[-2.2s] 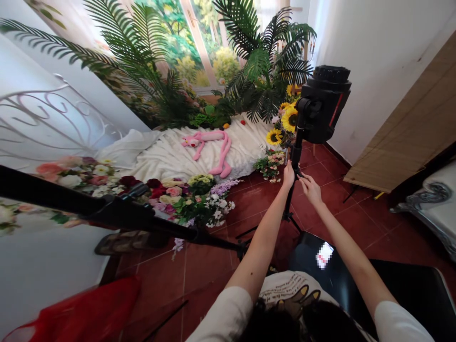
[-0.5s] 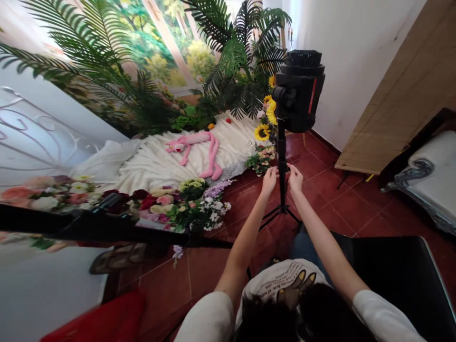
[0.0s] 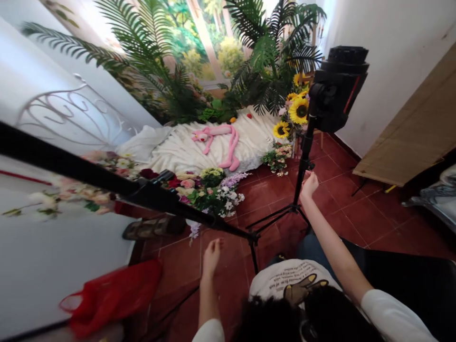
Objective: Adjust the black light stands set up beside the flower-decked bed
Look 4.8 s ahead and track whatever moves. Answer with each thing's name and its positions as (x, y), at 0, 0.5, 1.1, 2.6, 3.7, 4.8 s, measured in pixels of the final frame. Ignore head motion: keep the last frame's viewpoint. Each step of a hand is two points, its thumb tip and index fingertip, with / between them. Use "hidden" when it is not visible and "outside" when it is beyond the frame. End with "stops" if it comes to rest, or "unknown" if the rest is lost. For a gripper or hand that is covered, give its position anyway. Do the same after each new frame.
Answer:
black light stand with round dome lamp head: (153, 195) (153, 195) (162, 196) (165, 193) (169, 191) (170, 191)
left hand: (222, 235)/(222, 241) (182, 224)/(191, 215) (189, 216)/(208, 213) (194, 212)/(208, 207) stops
right hand: (313, 170)/(304, 168) (251, 180)/(246, 187) (204, 209)/(213, 208) unknown

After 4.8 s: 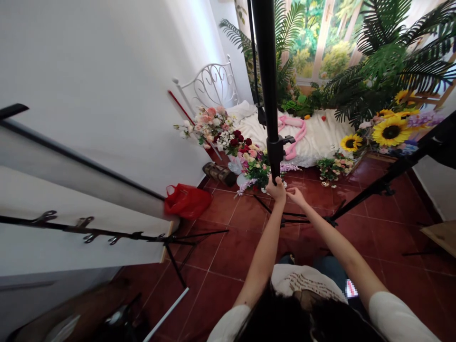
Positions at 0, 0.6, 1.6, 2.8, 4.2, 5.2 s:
black light stand with round dome lamp head: (275, 151) (276, 151) (277, 174) stops
left hand: (274, 175)/(280, 178) (273, 176)/(282, 181) (281, 186)/(275, 180) stops
right hand: (286, 189)/(290, 188) (260, 150)/(264, 146) (268, 180)/(269, 177) (283, 180)/(282, 184) (272, 175)/(275, 177) (276, 178)/(282, 178)

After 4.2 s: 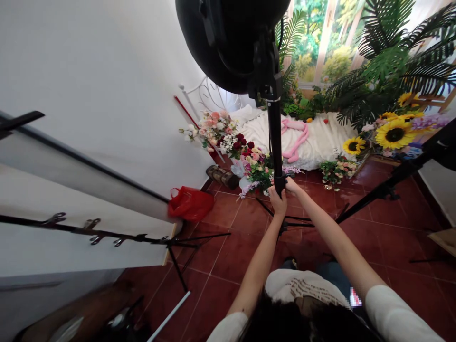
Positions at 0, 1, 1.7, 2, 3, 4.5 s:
black light stand with boxy red-striped LED head: (404, 171) (404, 171) (404, 171) (404, 171) (404, 171) (414, 164)
left hand: (282, 189)/(278, 187) (283, 190)/(278, 186) (283, 190)/(278, 185) (282, 189)/(278, 186) (293, 204)/(290, 204) (400, 174)/(394, 182)

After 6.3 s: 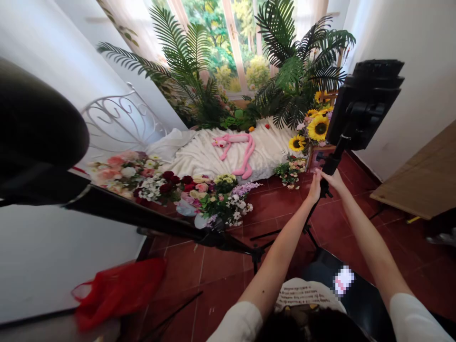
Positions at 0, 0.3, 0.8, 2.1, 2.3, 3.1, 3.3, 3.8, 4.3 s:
black light stand with boxy red-striped LED head: (331, 164) (337, 153) (343, 142) (340, 141) (340, 142) (341, 143) stops
left hand: (318, 172)/(325, 172) (327, 176)/(329, 180) (329, 178)/(329, 181) (328, 179)/(327, 183) (329, 178)/(328, 183) (333, 181)/(327, 181) stops
right hand: (315, 170)/(320, 173) (322, 153)/(326, 163) (325, 147)/(327, 152) (331, 188)/(332, 190) (332, 188)/(332, 191) (328, 192)/(332, 195) (331, 190)/(333, 197) (328, 195)/(333, 198) (331, 191)/(332, 200)

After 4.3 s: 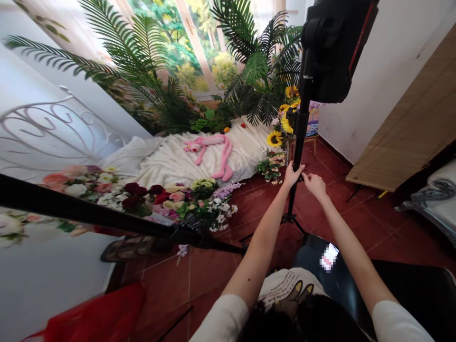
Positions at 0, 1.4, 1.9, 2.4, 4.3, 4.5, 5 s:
left hand: (306, 164)/(299, 165) (202, 260)/(205, 256) (192, 243)/(196, 231) (188, 241)/(197, 229) stops

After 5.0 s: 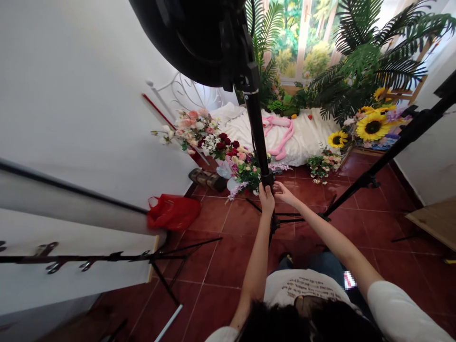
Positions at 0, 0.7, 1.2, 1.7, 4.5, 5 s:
black light stand with round dome lamp head: (267, 178) (268, 178) (268, 173) (267, 156) (268, 159) (269, 160)
right hand: (272, 195)/(270, 183) (258, 184)/(263, 181) (255, 177)/(261, 176) (249, 165)/(255, 164) (263, 172)/(262, 180) (275, 165)/(262, 177)

